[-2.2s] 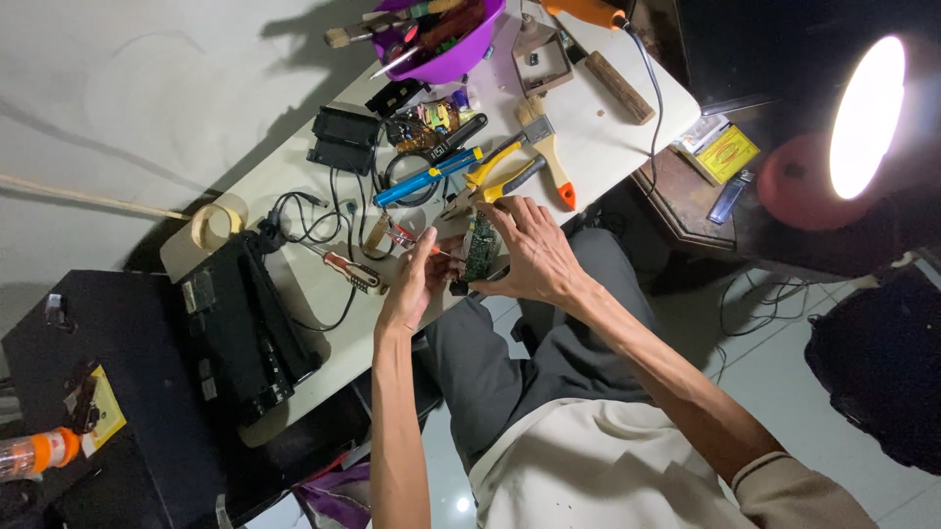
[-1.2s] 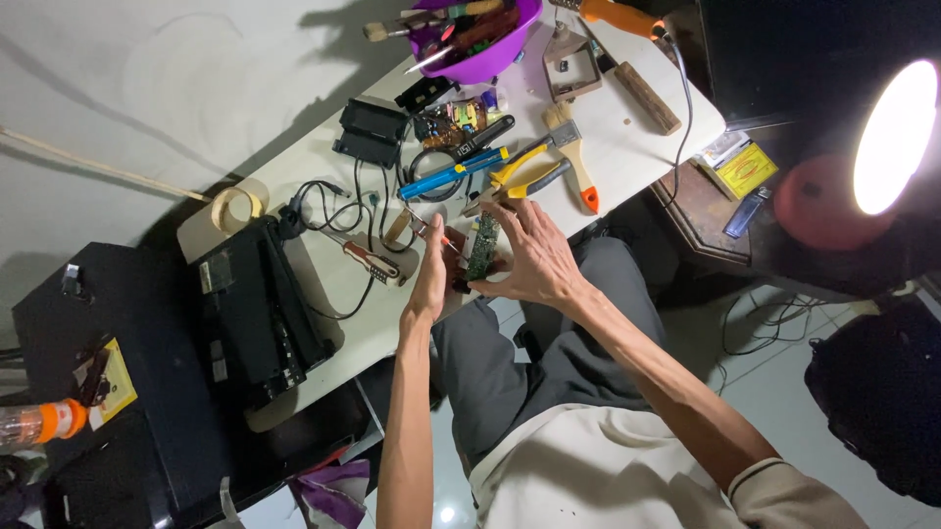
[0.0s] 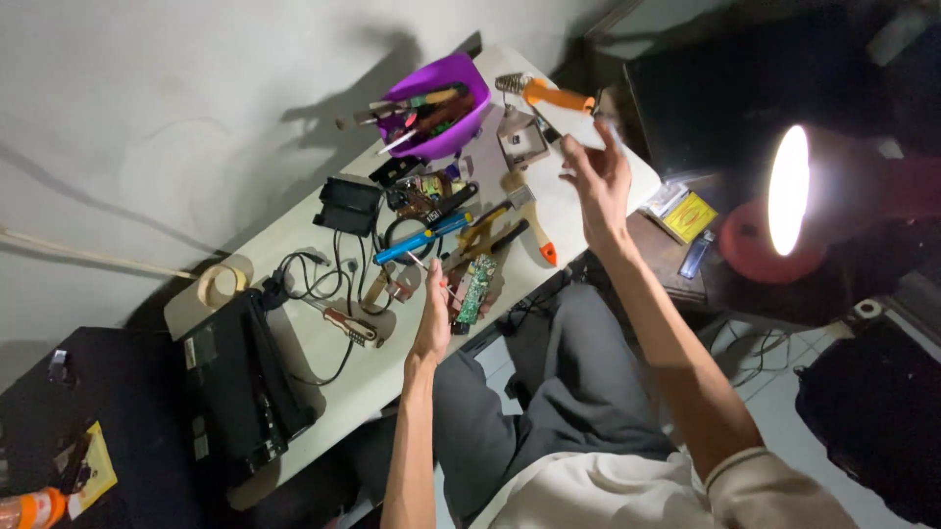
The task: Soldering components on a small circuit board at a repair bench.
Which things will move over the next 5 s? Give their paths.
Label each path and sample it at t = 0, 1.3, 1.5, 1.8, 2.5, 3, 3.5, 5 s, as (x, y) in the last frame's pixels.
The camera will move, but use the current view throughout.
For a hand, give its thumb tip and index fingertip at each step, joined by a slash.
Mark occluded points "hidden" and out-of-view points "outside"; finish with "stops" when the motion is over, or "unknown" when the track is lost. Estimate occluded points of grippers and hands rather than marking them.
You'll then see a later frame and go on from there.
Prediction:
small green circuit board: (473, 291) (473, 292) (476, 292) (479, 292) (485, 298) (485, 324) (473, 329) (475, 319)
orange soldering iron: (553, 96) (585, 279) (584, 307) (612, 315) (658, 325) (666, 325) (666, 325) (603, 261)
small red-handled needle tool: (440, 281) (442, 276) (444, 279) (439, 267) (461, 327) (482, 381) (456, 365) hidden
left hand: (431, 254)/(435, 263) (430, 251)/(470, 284) (432, 253)/(474, 285) (444, 254)/(487, 288) (479, 308)/(472, 317) (515, 385)/(468, 352) (475, 361)/(464, 345) (492, 338)/(466, 338)
right hand: (566, 135)/(596, 121) (622, 280)/(620, 271) (609, 314)/(613, 304) (644, 325)/(629, 307) (703, 340)/(678, 313) (710, 341)/(686, 316) (709, 341)/(689, 316) (611, 277)/(608, 246)

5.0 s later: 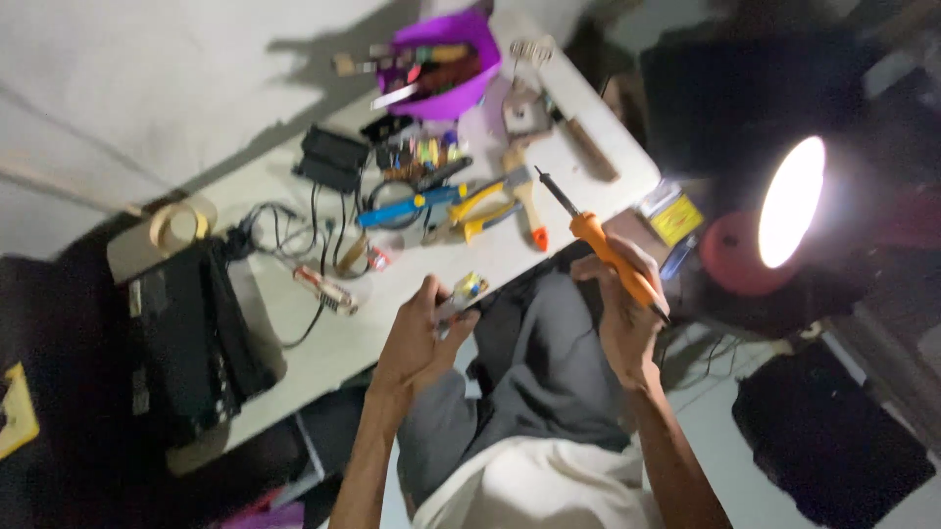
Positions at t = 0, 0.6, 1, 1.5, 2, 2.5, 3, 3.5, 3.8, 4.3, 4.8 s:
small green circuit board: (462, 295) (454, 300) (461, 292) (497, 281) (512, 303) (521, 312) (517, 316) (506, 315) (500, 316) (485, 311) (479, 312)
orange soldering iron: (606, 250) (595, 68) (568, 58) (588, 84) stops
small red-handled needle tool: hidden hidden hidden hidden (535, 329) (539, 333) (565, 329) (557, 342) (553, 349) (554, 346) (541, 346)
left hand: (478, 316)/(449, 313) (464, 308)/(434, 317) (472, 309)/(448, 313) (509, 293)/(488, 296) (522, 329)/(500, 314) (513, 328)/(519, 325) (514, 332)/(519, 332) (506, 333)/(509, 331) (503, 332)/(502, 331) (488, 323)/(490, 319) (486, 323)/(484, 317)
right hand: (608, 268)/(608, 236) (597, 78)/(591, 61) (564, 63)/(560, 48) (492, 351)/(514, 287) (521, 329)/(523, 322) (539, 333)/(538, 331) (574, 322)/(583, 317) (563, 351)/(560, 343) (560, 361)/(553, 353) (562, 361)/(555, 350) (553, 363)/(540, 347)

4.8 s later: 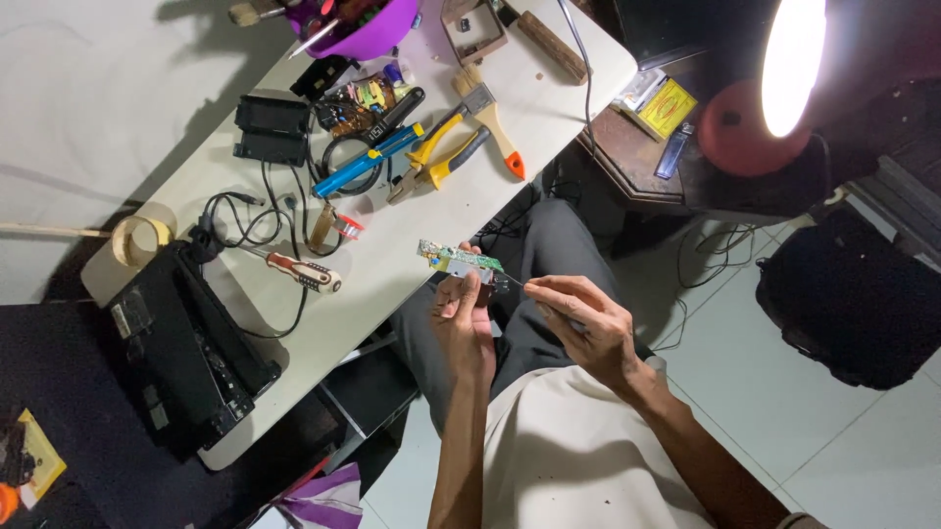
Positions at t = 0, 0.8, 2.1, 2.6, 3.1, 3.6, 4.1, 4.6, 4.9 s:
small green circuit board: (460, 263) (455, 267) (463, 279) (454, 270) (445, 254) (435, 233) (442, 217) stops
small red-handled needle tool: (526, 288) (520, 294) (512, 297) (505, 286) (488, 263) (473, 242) (473, 240) (474, 252) (476, 258)
left hand: (470, 272)/(467, 266) (474, 279)/(472, 291) (474, 282)/(446, 255) (460, 280)/(439, 264) (458, 266)/(430, 245) (446, 249)/(420, 219) (453, 232)/(434, 201) (461, 232)/(435, 197) (492, 258)/(434, 197)
right hand: (543, 302)/(526, 288) (532, 308)/(517, 295) (524, 305)/(511, 308) (508, 288)/(513, 299) (493, 263)/(487, 282) (477, 243)/(476, 257) (476, 239)/(476, 260) (474, 255)/(466, 267) (472, 262)/(469, 260)

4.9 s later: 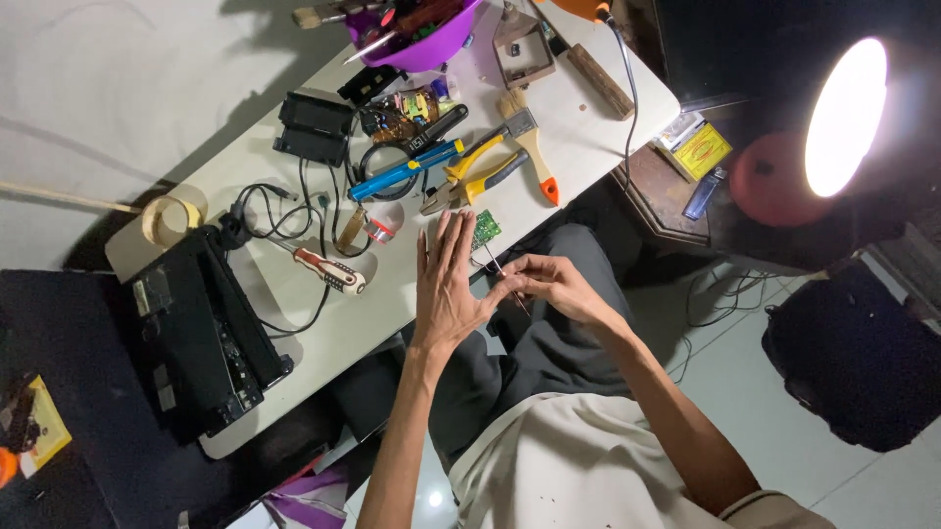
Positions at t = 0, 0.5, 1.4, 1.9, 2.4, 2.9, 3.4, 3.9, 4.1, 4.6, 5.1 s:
small green circuit board: (481, 232) (480, 232) (485, 244) (495, 247) stops
orange soldering iron: (579, 7) (579, 7) (579, 7) (579, 7) (579, 7) (579, 7) (579, 7) (579, 7) (579, 7) (626, 24) (624, 260)
small red-handled needle tool: (506, 278) (502, 276) (508, 291) (517, 291) (519, 291) stops
left hand: (524, 280)/(473, 214) (513, 293)/(471, 215) (530, 302)/(476, 224) (514, 306)/(486, 229) (517, 302)/(484, 230) (522, 297)/(484, 227) (527, 298)/(484, 229) (538, 302)/(484, 232) stops
right hand: (502, 281)/(498, 278) (503, 277)/(508, 277) (550, 114)/(557, 69) (524, 297)/(513, 299) (524, 293)/(516, 301) (523, 285)/(520, 302) (522, 281)/(515, 290) (567, 79)/(595, 45) (560, 43)/outside (636, 39)/(646, 26) (658, 260)/(651, 247)

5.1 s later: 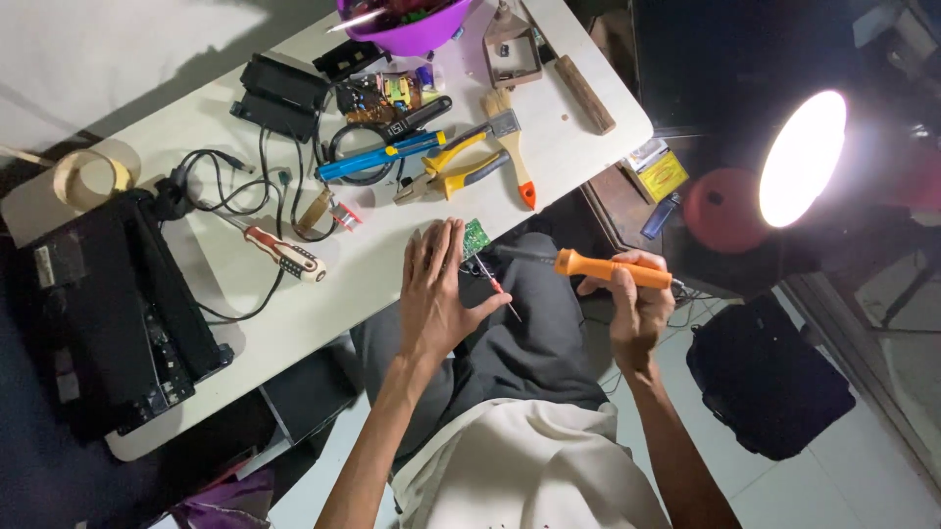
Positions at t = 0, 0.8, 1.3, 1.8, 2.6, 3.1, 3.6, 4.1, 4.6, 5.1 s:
orange soldering iron: (595, 267) (587, 264) (587, 262) (587, 260) (589, 256) (587, 256) (586, 254) (582, 254) (582, 272) (581, 270)
right hand: (628, 270)/(621, 257) (610, 264)/(606, 248) (611, 261)/(605, 245) (613, 258)/(604, 244) (614, 249)/(604, 238) (606, 250)/(600, 239) (610, 250)/(604, 239) (604, 247)/(600, 236) (602, 269)/(602, 256) (600, 262)/(599, 249)

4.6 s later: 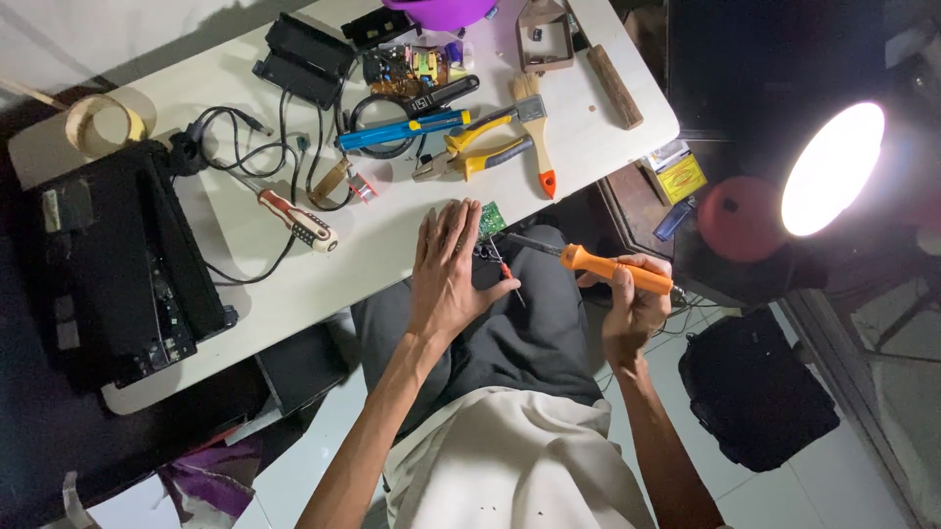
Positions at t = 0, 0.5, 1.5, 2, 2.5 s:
right hand: (616, 265)/(617, 252) (617, 257)/(615, 245) (611, 274)/(607, 260) (614, 270)/(609, 257) (610, 265)/(602, 265)

